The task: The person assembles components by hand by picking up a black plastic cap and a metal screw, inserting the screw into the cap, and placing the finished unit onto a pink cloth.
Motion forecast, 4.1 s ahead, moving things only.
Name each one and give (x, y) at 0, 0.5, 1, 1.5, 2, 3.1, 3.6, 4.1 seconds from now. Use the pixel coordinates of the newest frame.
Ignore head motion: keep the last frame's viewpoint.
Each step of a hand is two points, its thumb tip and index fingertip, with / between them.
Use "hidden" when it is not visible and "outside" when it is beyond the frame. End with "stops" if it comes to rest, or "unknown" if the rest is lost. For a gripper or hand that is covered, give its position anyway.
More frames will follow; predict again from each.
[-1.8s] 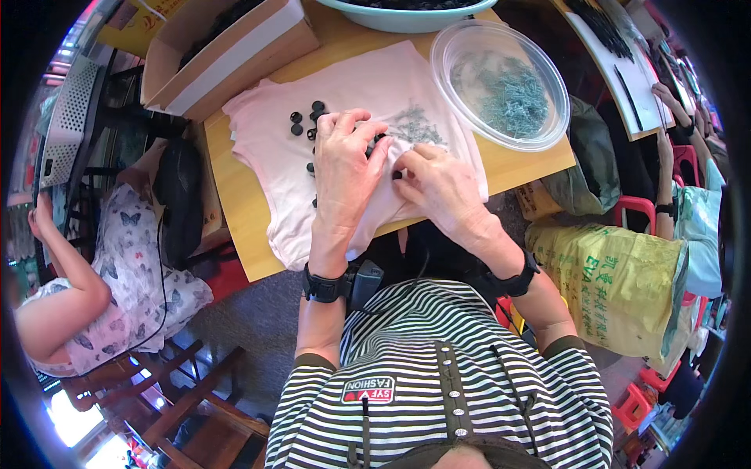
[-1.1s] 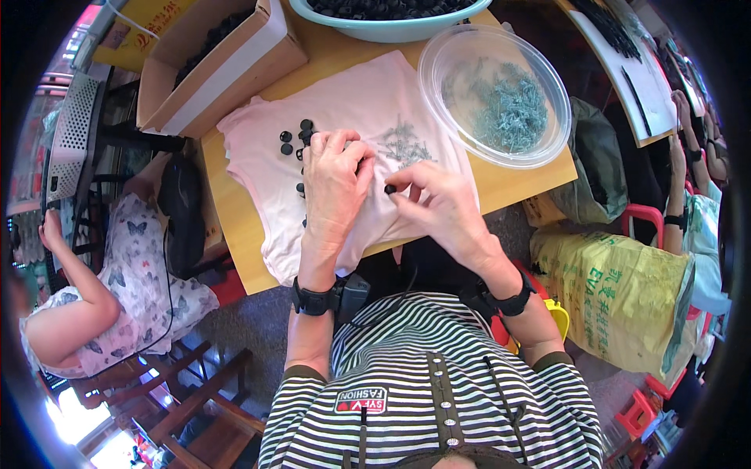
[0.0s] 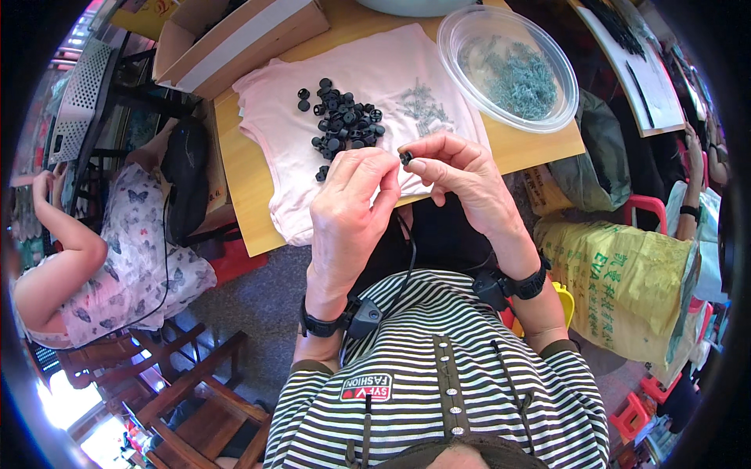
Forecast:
black plastic insert: (406, 157) (418, 157) (415, 151) (410, 162) (432, 144) (421, 132) (415, 138) (414, 140)
black plastic cap: hidden hidden hidden hidden hidden (399, 142) (394, 147) (381, 151)
small metal screw: (399, 159) (413, 156) (404, 153) hidden hidden (411, 135) (405, 140) (403, 144)
left hand: (392, 176)/(394, 160) (402, 174)/(405, 155) (390, 167)/(393, 150) (397, 172)/(399, 160) (386, 140)/(374, 114) (400, 157)/(394, 134) (389, 164)/(382, 139) (379, 166)/(370, 142)
right hand: (417, 163)/(408, 154) (430, 161)/(417, 153) (434, 153)/(415, 146) (422, 164)/(410, 155) (441, 152)/(433, 143) (434, 138)/(418, 128) (435, 146)/(416, 130) (427, 150)/(414, 127)

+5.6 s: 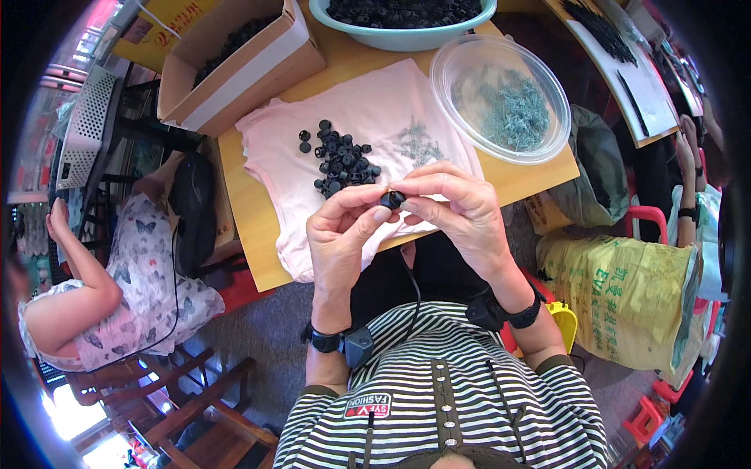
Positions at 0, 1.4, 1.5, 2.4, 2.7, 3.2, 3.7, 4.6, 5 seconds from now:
black plastic insert: (398, 197) (407, 184) (407, 185) hidden hidden hidden hidden hidden hidden
black plastic cap: (388, 202) (403, 190) (403, 191) hidden hidden hidden hidden hidden hidden
round black plastic piece: (304, 135) (304, 135) (304, 135) (304, 135) (307, 134) (312, 155) hidden hidden hidden
black plastic insert: hidden hidden hidden hidden hidden (368, 146) (404, 188) (428, 147) (426, 178)
small metal screw: hidden hidden hidden hidden hidden hidden hidden (387, 153) (413, 189)
left hand: (382, 214)/(376, 189) (401, 206)/(391, 193) (401, 206)/(391, 194) (301, 160)/(302, 155) (314, 137)/(303, 130) (316, 159)/(307, 149) (378, 158)/(376, 148) (385, 162)/(383, 151) (401, 201)/(393, 183)
right hand: (410, 207)/(399, 185) (414, 201)/(412, 182) (414, 202)/(412, 184) (397, 87)/(398, 73) (414, 145)/(412, 136) (378, 151)/(376, 143) (417, 202)/(419, 195) (437, 162)/(431, 145) (447, 180)/(425, 169)

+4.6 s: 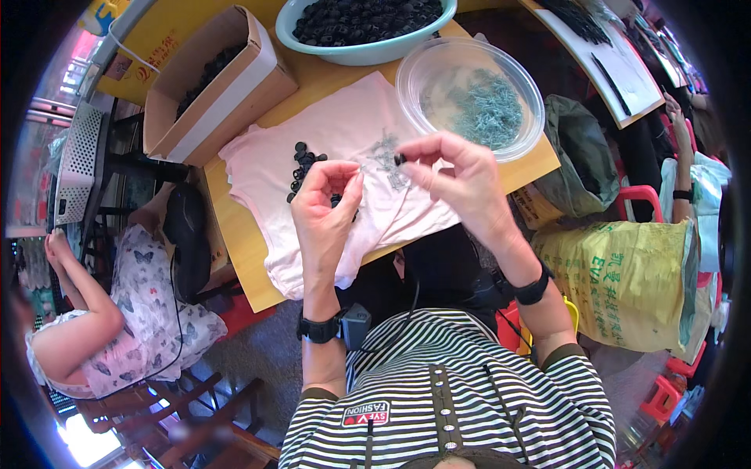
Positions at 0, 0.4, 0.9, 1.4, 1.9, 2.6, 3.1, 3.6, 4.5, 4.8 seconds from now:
black plastic insert: (399, 159) (398, 189) (385, 212) (424, 154) (395, 188) (391, 216) (396, 223) (394, 226) (390, 229) (390, 220)
small metal screw: (361, 169) (385, 202) (377, 217) hidden hidden (383, 220) (387, 226) hidden hidden hidden
black plastic cap: hidden hidden hidden hidden (290, 198) (357, 233) (369, 230) (380, 228) (383, 233) (385, 227)
left hand: (360, 178)/(358, 168) (374, 214)/(365, 198) (371, 229)/(365, 219) (335, 211)/(320, 191) (299, 203)/(290, 194) (353, 250)/(344, 222) (363, 243)/(358, 215) (377, 242)/(364, 218) (381, 247)/(373, 225) (385, 241)/(377, 224)
right hand: (408, 172)/(402, 156) (418, 189)/(396, 181) (400, 214)/(384, 205) (435, 160)/(423, 145) (402, 195)/(393, 180) (407, 220)/(391, 206) (410, 228)/(401, 215) (402, 236)/(403, 218) (416, 239)/(403, 219) (407, 230)/(400, 212)

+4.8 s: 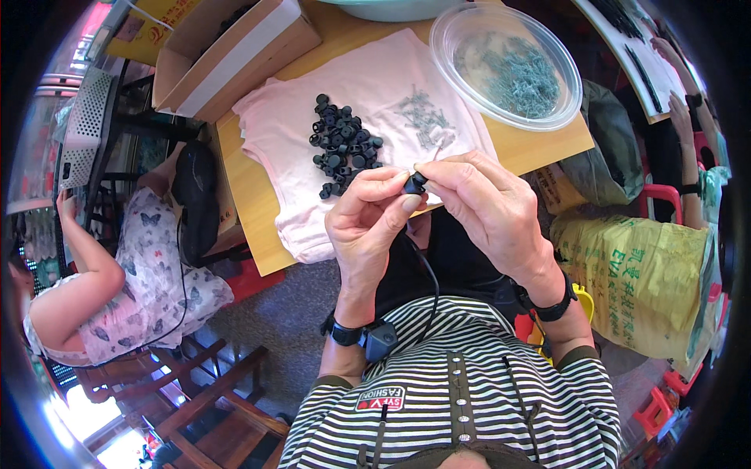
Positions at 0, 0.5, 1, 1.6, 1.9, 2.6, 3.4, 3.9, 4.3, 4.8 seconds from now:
black plastic cap: (412, 186) (414, 181) (412, 169) hidden hidden hidden hidden hidden hidden hidden
black plastic insert: hidden hidden hidden hidden hidden (446, 161) (443, 163) (429, 166) (414, 171) (409, 180)
small metal screw: hidden hidden hidden hidden hidden hidden (402, 134) (414, 165) (405, 171) (402, 183)
left hand: (411, 203)/(403, 182) (413, 195)/(402, 179) (410, 184)/(403, 170) (278, 174)/(287, 160) (304, 177)/(307, 164) (390, 154)/(389, 147) (395, 143)/(396, 137) (397, 172)/(391, 157) (395, 191)/(392, 177) (395, 199)/(394, 186)
right hand: (437, 191)/(432, 169) (430, 193)/(425, 164) (427, 182)/(430, 166) outside (356, 106)/(355, 91) (452, 168)/(449, 156) (450, 171)/(443, 153) (451, 165)/(428, 157) (434, 171)/(414, 162) (425, 179)/(410, 171)

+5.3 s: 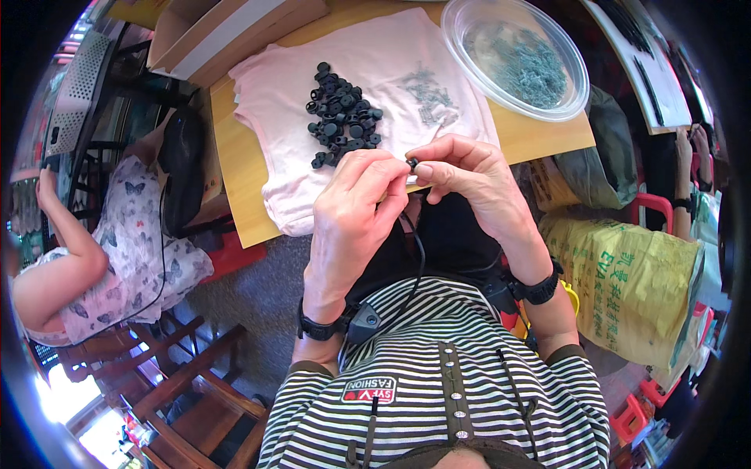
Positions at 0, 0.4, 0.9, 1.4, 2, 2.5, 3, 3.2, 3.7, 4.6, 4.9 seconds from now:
black plastic insert: (412, 164) (446, 175) (431, 155) (420, 165) (405, 159) (405, 144) (386, 151) (383, 153) (399, 144) stops
black plastic cap: hidden hidden hidden (337, 163) (376, 144) (360, 154) (359, 155) (363, 156) (385, 147) stops
left hand: (397, 177)/(402, 167) (427, 180)/(425, 169) (328, 182)/(320, 164) (338, 175)/(332, 158) (375, 160)/(363, 127) (352, 165)/(350, 136) (348, 169)/(344, 140) (356, 171)/(348, 140) (387, 167)/(373, 136) (380, 163)/(374, 132) (383, 166)/(374, 138)
right hand: (426, 166)/(413, 156) (452, 183)/(447, 167) (438, 159)/(434, 150) (429, 169)/(423, 157) (417, 169)/(405, 150) (421, 158)/(405, 135) (398, 167)/(394, 140) (397, 170)/(393, 144) (415, 160)/(402, 131) (407, 157)/(401, 133) (409, 156)/(399, 136)

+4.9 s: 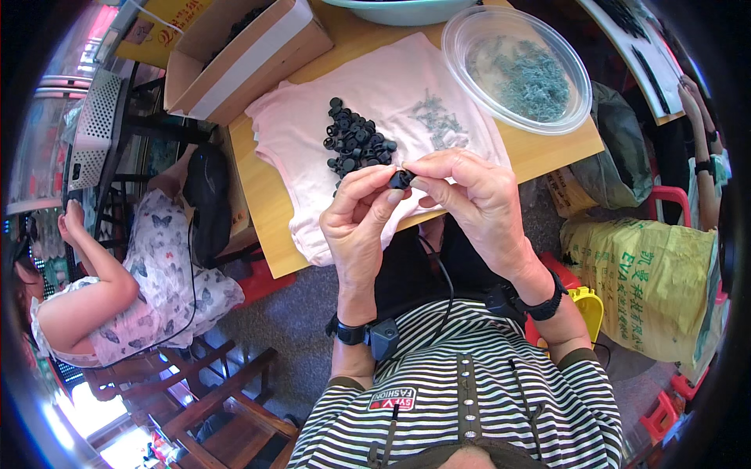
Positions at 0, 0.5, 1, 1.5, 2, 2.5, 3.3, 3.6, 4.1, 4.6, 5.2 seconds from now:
black plastic insert: (407, 176) (405, 178) (402, 181) (419, 168) (432, 165) (415, 181) (422, 182) (417, 189) (415, 185) stops
left hand: (399, 196)/(389, 170) (399, 197)/(386, 175) (398, 201)/(390, 186) (405, 193)/(393, 168) (410, 196)/(398, 169) (406, 201)/(393, 174) (400, 204)/(388, 179) (395, 207)/(381, 181) (405, 203)/(394, 178) (405, 201)/(398, 180) (405, 202)/(400, 180)
right hand: (423, 185)/(411, 168) (421, 189)/(414, 169) (416, 196)/(411, 174) (436, 172)/(422, 161) (451, 165)/(434, 160) (427, 188)/(423, 170) (433, 194)/(431, 173) (429, 201)/(427, 180) (429, 195)/(428, 177) stops

